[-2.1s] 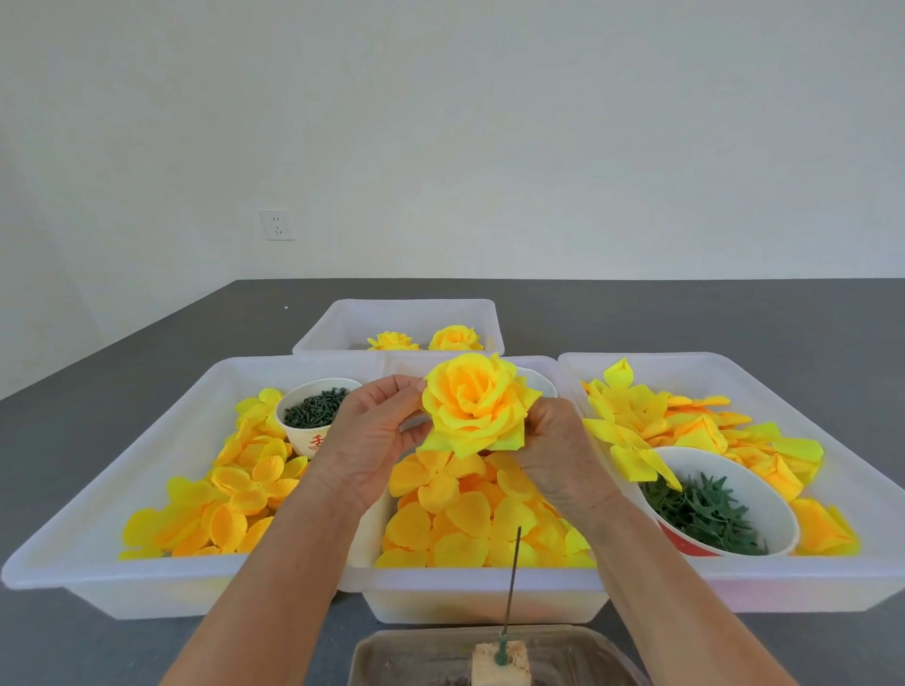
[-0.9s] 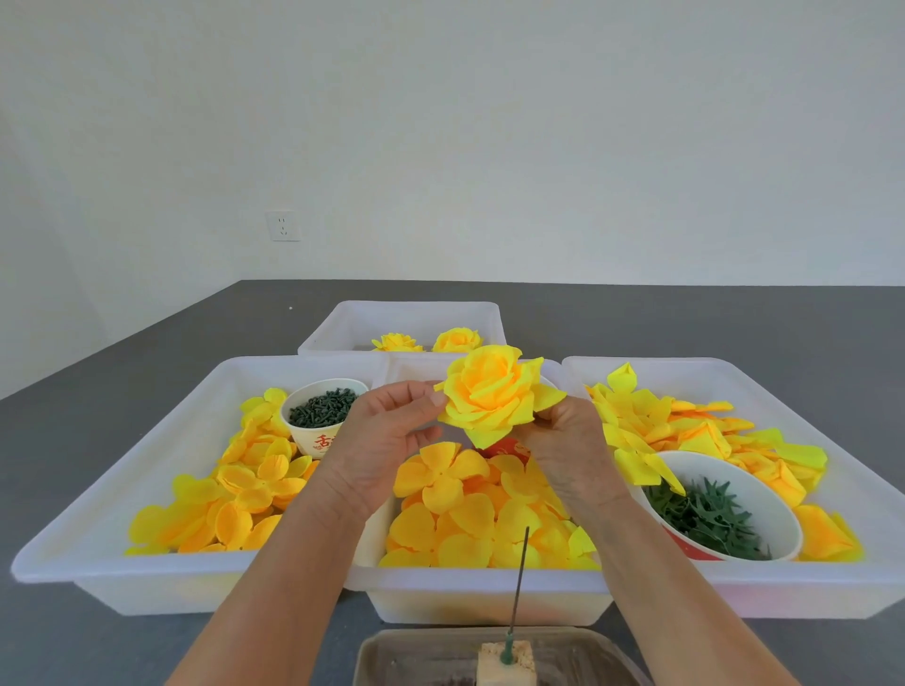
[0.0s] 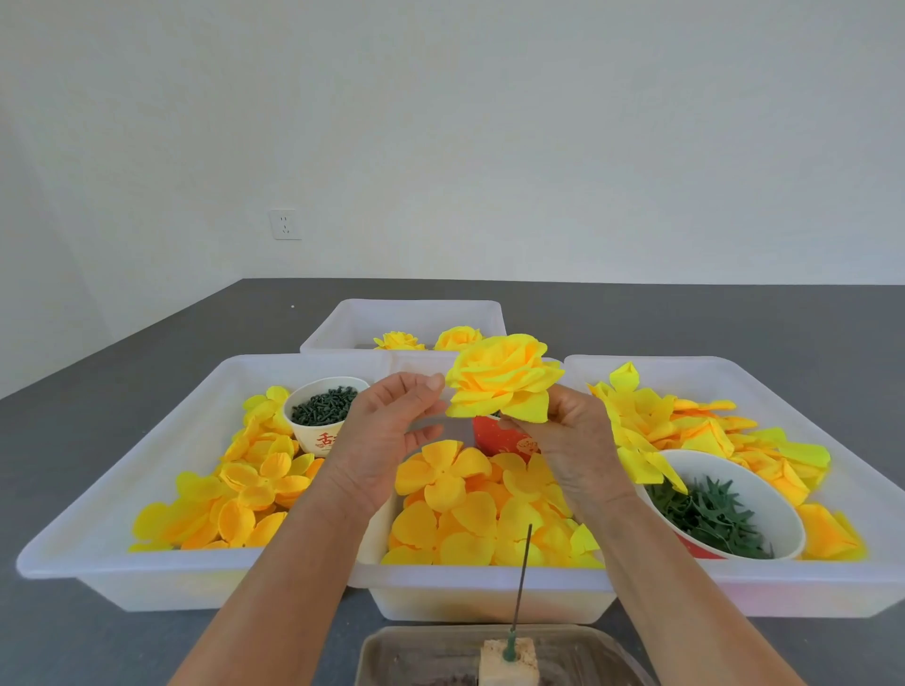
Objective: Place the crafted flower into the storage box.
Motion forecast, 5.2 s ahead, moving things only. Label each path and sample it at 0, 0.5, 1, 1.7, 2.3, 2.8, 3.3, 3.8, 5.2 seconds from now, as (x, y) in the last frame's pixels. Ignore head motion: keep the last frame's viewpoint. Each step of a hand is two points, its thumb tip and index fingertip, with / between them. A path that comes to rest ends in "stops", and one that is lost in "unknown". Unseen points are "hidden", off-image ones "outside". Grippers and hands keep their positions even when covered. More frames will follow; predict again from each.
yellow artificial rose: (502, 378) (500, 390) (489, 400) (486, 397) (476, 399) (480, 389) (476, 362) (479, 281) (391, 337)
left hand: (439, 382)/(443, 388) (446, 393)/(452, 398) (439, 392)/(452, 394) (440, 391)/(440, 397) (432, 395)/(435, 395) (429, 378)/(440, 381) (419, 376)/(426, 380) (426, 386)/(440, 399) (411, 397)/(411, 390)
right hand: (497, 404)/(496, 406) (501, 406)/(499, 415) (491, 423)/(491, 422) (492, 424)/(488, 423) (478, 425)/(476, 421) (481, 406)/(479, 409) (481, 379)/(472, 381) (478, 304)/(480, 299) (407, 339)/(413, 348)

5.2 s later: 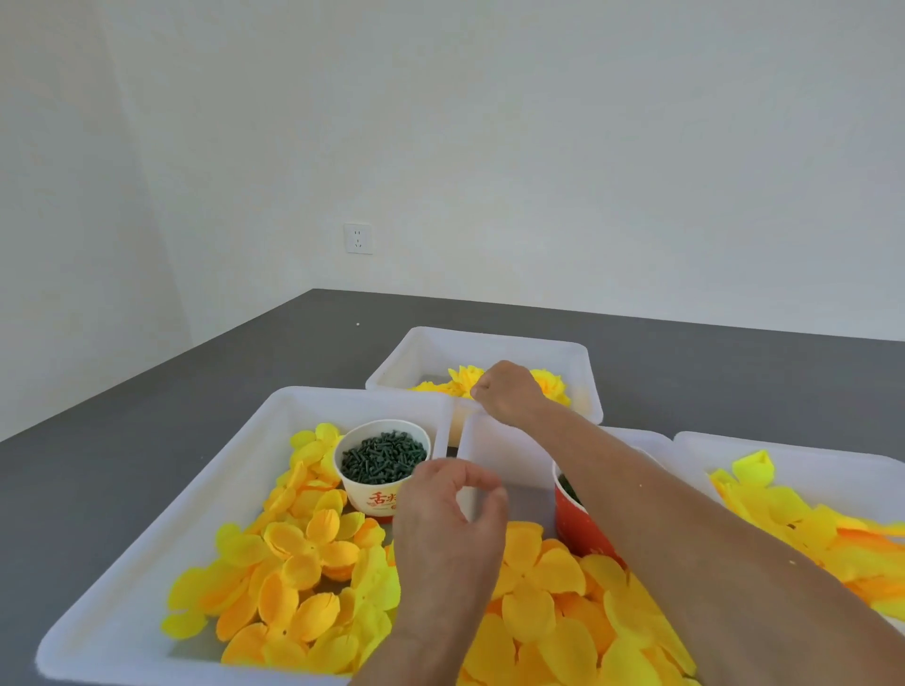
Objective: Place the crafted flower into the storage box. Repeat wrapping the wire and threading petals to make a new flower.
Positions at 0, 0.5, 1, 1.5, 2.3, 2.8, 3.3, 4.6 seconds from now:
small orange-yellow petal stack: (311, 547) (311, 547) (311, 547) (311, 547) (311, 547) (322, 597) (334, 570) (348, 490)
left hand: (496, 485)/(497, 477) (484, 510)/(464, 469) (474, 522)/(459, 483) (299, 488)/(319, 473) (346, 537)/(364, 515) (354, 553)/(369, 558) (345, 584)/(322, 563) (363, 473)/(361, 485)
right hand: (483, 388)/(490, 402) (531, 417)/(549, 427) (543, 477)/(533, 486) (445, 502)/(431, 510) (406, 514)/(392, 520) (380, 521)/(379, 524) (379, 523)/(373, 523) (392, 478)/(379, 471)

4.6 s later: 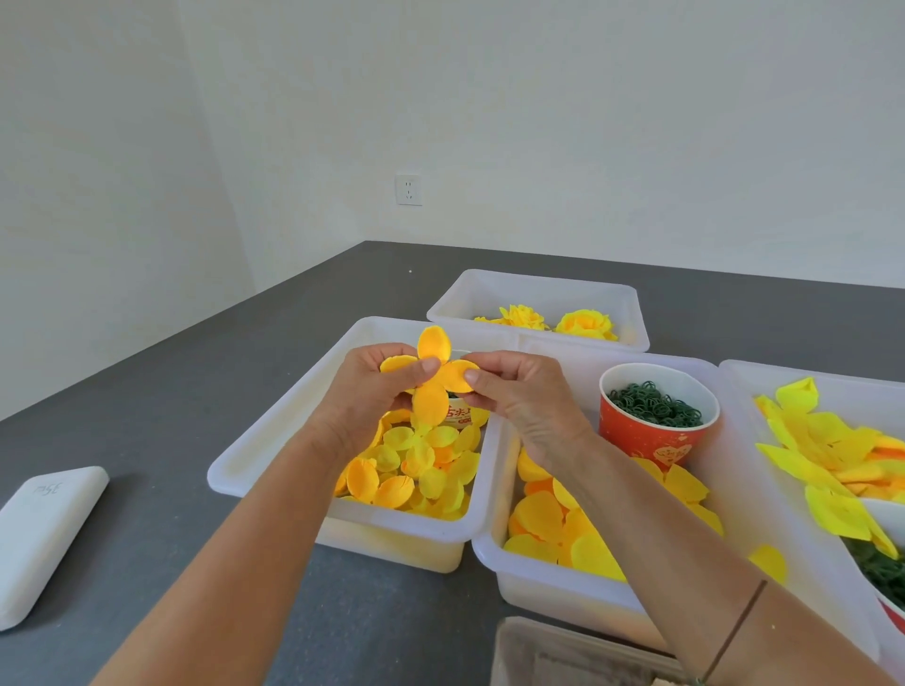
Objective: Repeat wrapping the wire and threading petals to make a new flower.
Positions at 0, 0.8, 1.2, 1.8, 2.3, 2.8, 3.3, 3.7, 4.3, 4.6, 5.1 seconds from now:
small orange-yellow petal stack: (431, 375) (448, 405) (435, 414) (436, 404) (436, 397) (430, 375) (447, 393) (454, 385) (451, 371) (446, 365) (438, 364)
left hand: (442, 364)/(438, 376) (458, 385)/(454, 392) (443, 379)/(450, 387) (448, 374)/(442, 392) (444, 368)/(443, 386) (431, 352)/(434, 360) (448, 378)/(460, 371) (477, 396)/(472, 379) (445, 376)/(448, 348) (443, 369)/(425, 340) (443, 373)/(425, 336)
right hand: (464, 373)/(455, 363) (472, 376)/(466, 396) (462, 389)/(457, 403) (457, 390)/(463, 411) (452, 379)/(454, 388) (456, 380)/(449, 386) (469, 388)/(484, 413) (467, 365)/(471, 381) (460, 370)/(457, 374) (463, 399)/(457, 393) (463, 383)/(453, 393)

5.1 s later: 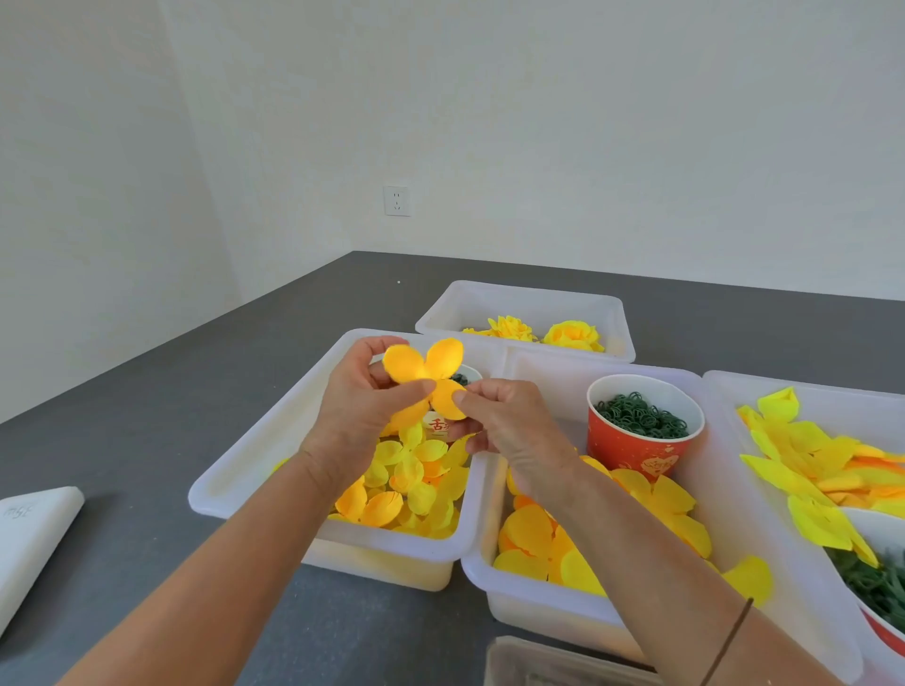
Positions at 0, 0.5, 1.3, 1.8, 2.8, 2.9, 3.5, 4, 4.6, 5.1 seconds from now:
small orange-yellow petal stack: (426, 380) (430, 418) (439, 424) (448, 435) (418, 399) (427, 398) (439, 422) (446, 423) (455, 430) (442, 429)
left hand: (432, 387)/(413, 350) (455, 395)/(443, 403) (444, 389)/(449, 398) (444, 398)/(438, 425) (425, 368)/(431, 395) (429, 370)/(436, 394) (435, 397)/(425, 407) (448, 403)/(430, 414) (472, 409)/(466, 374) (453, 413)/(457, 381)
right hand: (451, 397)/(441, 407) (448, 400)/(448, 400) (457, 400)/(463, 417) (454, 404)/(458, 415) (437, 402)/(434, 405) (444, 399)/(442, 403) (450, 404)/(462, 415) (448, 391)/(454, 416) (458, 399)/(458, 406) (441, 406)/(437, 415)

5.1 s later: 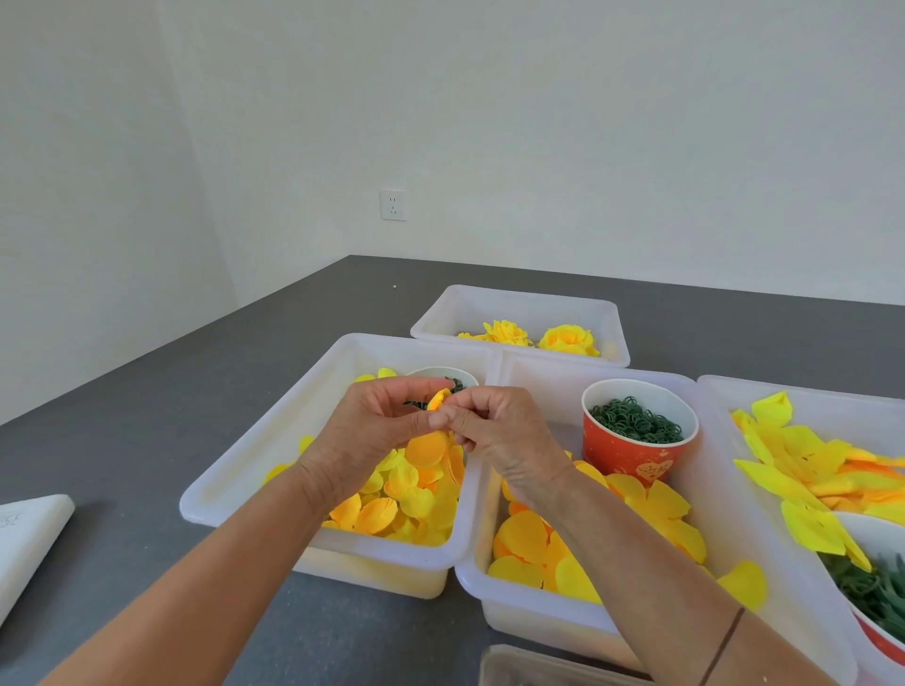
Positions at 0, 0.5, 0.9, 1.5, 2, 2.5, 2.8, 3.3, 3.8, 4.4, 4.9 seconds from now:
small orange-yellow petal stack: (436, 436) (424, 426) (408, 413) (385, 402) (361, 420) (363, 426) (365, 430) (368, 438) stops
thin lemon-yellow petal layer: hidden (446, 407) (443, 391) (439, 399) (428, 426) (422, 447) (446, 477) stops
large yellow four-lobed petal stack: (563, 488) (563, 488) (563, 488) (563, 488) (563, 488) (563, 488) (563, 488) (563, 488) (572, 458) (570, 439) (584, 446)
left hand: (447, 419)/(451, 386) (426, 413)/(434, 394) (394, 409)/(377, 397) (362, 409)/(353, 388) (349, 440)/(362, 426) (423, 419)/(408, 432) (418, 447)/(408, 444) (487, 388)/(488, 391) (556, 420)/(530, 382) (550, 413)/(534, 430) (564, 432)/(552, 439)
right hand: (435, 411)/(431, 421) (447, 413)/(447, 420) (446, 412)/(455, 411) (449, 397)/(449, 392) (439, 411)/(441, 400) (428, 446)/(421, 427) (508, 396)/(500, 388) (593, 476)/(602, 484) (587, 453)/(589, 451) (590, 424)/(591, 424) (590, 426)/(613, 448)

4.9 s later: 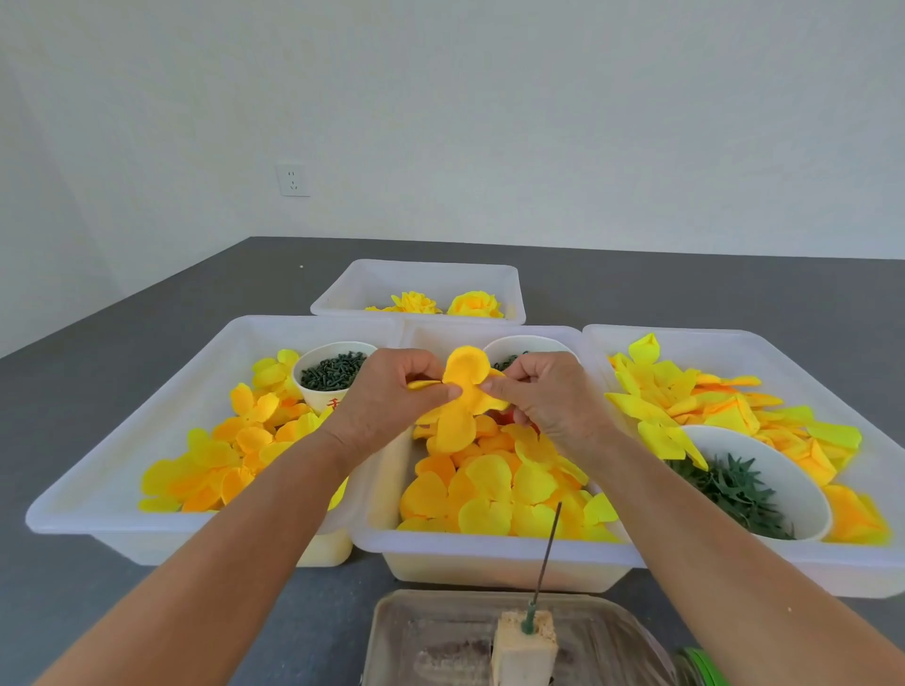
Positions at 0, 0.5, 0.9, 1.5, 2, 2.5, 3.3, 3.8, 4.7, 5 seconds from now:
large yellow four-lobed petal stack: (461, 395) (454, 380) (460, 406) (459, 407) (464, 421) (464, 403) (472, 393) (464, 423) (461, 424) (455, 413)
left hand: (456, 388)/(444, 396) (447, 374)/(450, 355) (480, 418)/(467, 394) (448, 380)/(459, 383) (455, 391)/(463, 397) (451, 378)/(444, 354) (448, 370)/(454, 392) (456, 387)/(441, 396) (472, 391)/(458, 396) (466, 382)/(464, 381)
right hand: (479, 379)/(500, 397) (485, 370)/(488, 388) (466, 373)/(496, 400) (461, 374)/(463, 379) (466, 388)/(459, 387) (484, 359)/(478, 369) (474, 374)/(483, 359) (456, 391)/(465, 387) (459, 371)/(462, 396) (468, 364)/(458, 384)

